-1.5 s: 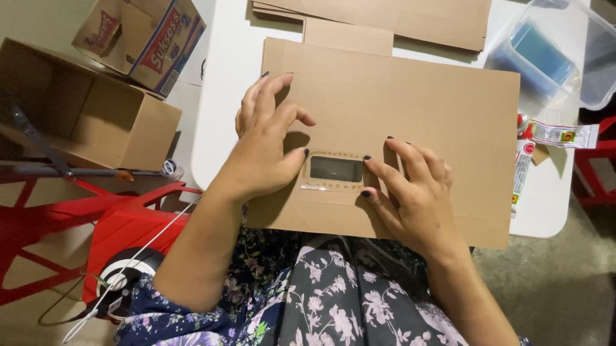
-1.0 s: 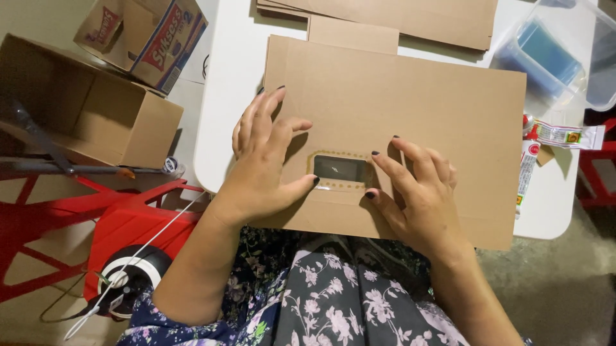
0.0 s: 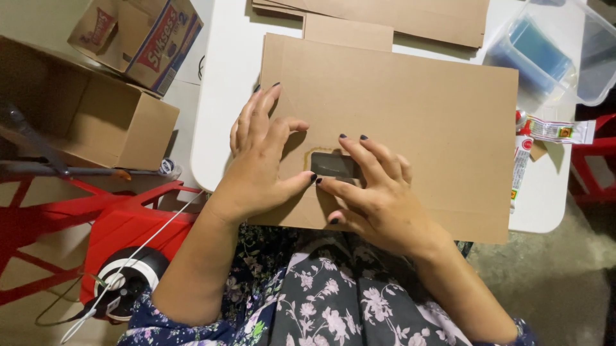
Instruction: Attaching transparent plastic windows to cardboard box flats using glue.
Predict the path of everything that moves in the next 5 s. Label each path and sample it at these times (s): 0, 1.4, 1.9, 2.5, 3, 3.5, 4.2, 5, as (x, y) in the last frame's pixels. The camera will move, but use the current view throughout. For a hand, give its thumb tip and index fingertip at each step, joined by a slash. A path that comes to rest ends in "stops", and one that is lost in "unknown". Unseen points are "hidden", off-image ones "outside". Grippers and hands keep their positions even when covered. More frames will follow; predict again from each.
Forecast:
left hand: (307, 173)/(303, 134) (313, 196)/(315, 191) (327, 230)/(318, 189) (312, 214)/(323, 190) (316, 214)/(327, 188) (302, 225)/(306, 192) (307, 204)/(315, 181) (335, 241)/(307, 167)
right hand: (330, 216)/(323, 186) (395, 190)/(388, 193) (353, 205)/(352, 188) (349, 206)/(341, 193) (345, 205)/(340, 189) (342, 209)/(339, 190) stops

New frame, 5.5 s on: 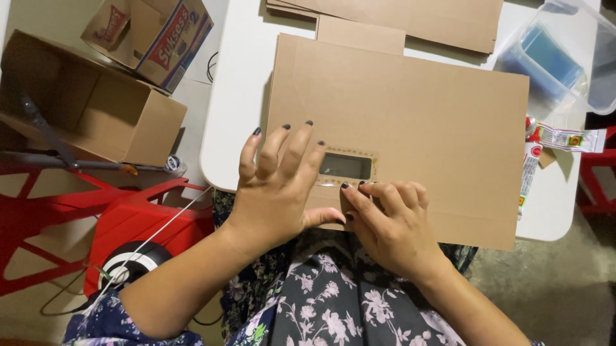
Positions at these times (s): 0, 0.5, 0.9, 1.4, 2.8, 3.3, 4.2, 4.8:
left hand: (347, 219)/(319, 148) (324, 166)/(321, 161) (325, 166)/(321, 161) (324, 167)/(318, 161) (367, 244)/(369, 198) (356, 219)/(372, 198) (355, 216)/(371, 200) (345, 237)/(330, 186)
right hand: (346, 210)/(347, 191) (361, 186)/(362, 157) (373, 198)/(370, 175) (355, 219)/(355, 188) (393, 196)/(378, 180) (393, 196)/(377, 183) (389, 185)/(376, 176) (380, 196)/(364, 190)

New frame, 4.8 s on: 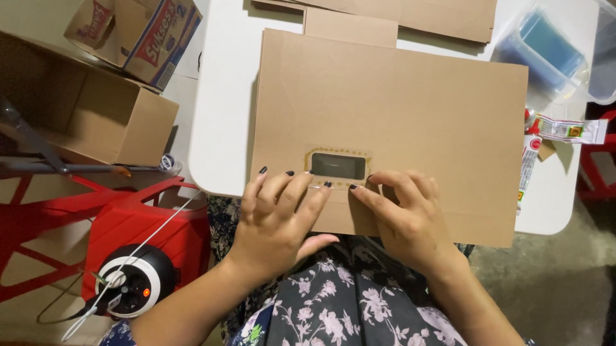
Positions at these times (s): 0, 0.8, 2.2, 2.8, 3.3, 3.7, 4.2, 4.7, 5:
brown cardboard box flat with plastic window: (388, 137) (388, 137) (388, 137) (387, 145) (402, 141) (422, 118) (399, 113) outside outside
left hand: (340, 240)/(323, 189) (337, 244)/(320, 189) (317, 241)/(312, 191) (291, 197)/(247, 137) (291, 195)/(249, 136) (275, 180)/(257, 137) (251, 152)/(252, 118) (319, 184)/(312, 146) (317, 185)/(314, 154)
right hand: (374, 198)/(357, 192) (378, 198)/(359, 192) (367, 204)/(355, 194) (484, 195)/(519, 166) (516, 190)/(548, 191) (540, 185)/(556, 183) (520, 178)/(541, 125) outside outside

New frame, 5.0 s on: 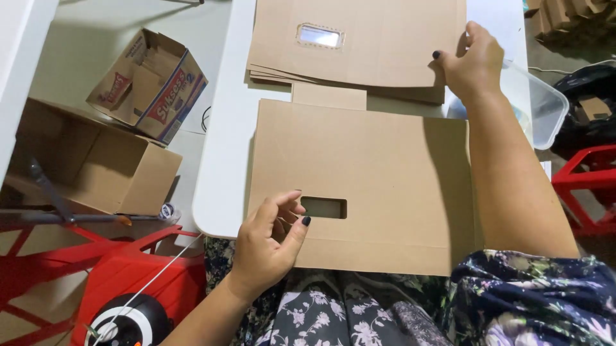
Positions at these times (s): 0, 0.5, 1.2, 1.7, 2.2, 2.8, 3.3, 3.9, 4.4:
brown cardboard box flat with plastic window: (358, 24) (357, 52) stops
full glue tube with red nozzle: (488, 200) (488, 200) (503, 211) (443, 239) (384, 252) (378, 254) (378, 251) (384, 253) (460, 199)
flattened glue tube with red nozzle: (496, 166) (496, 166) (496, 166) (496, 166) (496, 166) (503, 188) (486, 171) (475, 156) (475, 156)
left hand: (303, 223)/(299, 196) (306, 224)/(307, 210) (311, 219)/(301, 239) (369, 253)/(376, 219) (386, 247)/(397, 241) (381, 249)/(390, 244) (379, 248)/(391, 240) (383, 241)/(397, 233) (287, 209)/(289, 176)
right hand: (440, 54)/(464, 52) (537, 135)/(543, 131) (493, 222)/(513, 205) (428, 260)/(450, 228) (500, 148)/(498, 149) (501, 187)/(500, 174) (497, 172)/(493, 148) (385, 281)/(386, 268) (479, 195)/(468, 193)

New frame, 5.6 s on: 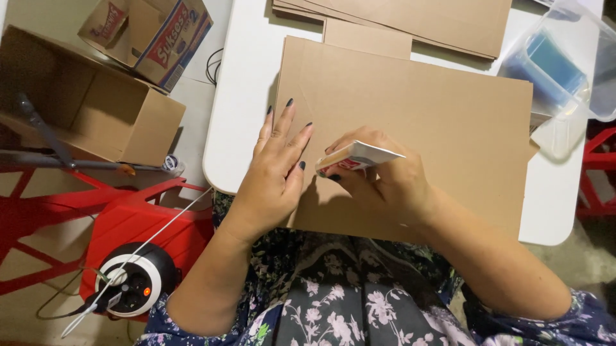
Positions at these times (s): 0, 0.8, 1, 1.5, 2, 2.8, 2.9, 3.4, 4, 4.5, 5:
full glue tube with red nozzle: (354, 159) (359, 141) (379, 132) (376, 134) (400, 138) (434, 142) (463, 135) (385, 135) (375, 135) (403, 134) (520, 135)
right hand: (334, 169)/(329, 158) (341, 148)/(334, 139) (361, 140)/(348, 138) (355, 143)/(348, 143) (380, 145)/(367, 147) (421, 145)/(399, 147) (448, 140)/(442, 135) (365, 143)/(352, 143) (356, 145)/(347, 143) (383, 141)/(373, 134) (521, 134)/(530, 126)

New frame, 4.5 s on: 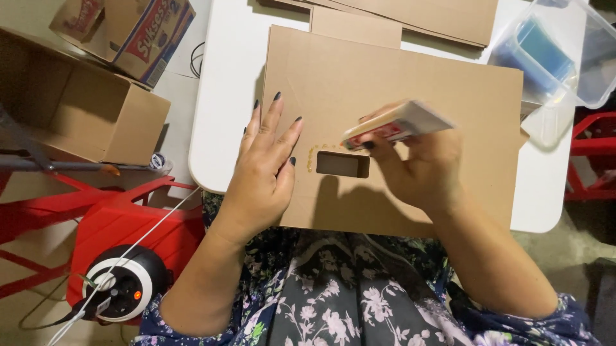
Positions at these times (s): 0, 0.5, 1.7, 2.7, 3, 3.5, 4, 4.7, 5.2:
full glue tube with red nozzle: (395, 127) (512, 125) (431, 164) (410, 183) (396, 181) (371, 173) (352, 169) (457, 144) (612, 193)
right hand: (374, 135)/(364, 128) (514, 124)/(522, 116) (415, 168)/(404, 161) (383, 189)/(390, 171) (373, 188)/(374, 171) (348, 181)/(340, 173) (330, 178)/(323, 168) (467, 151)/(453, 141) outside

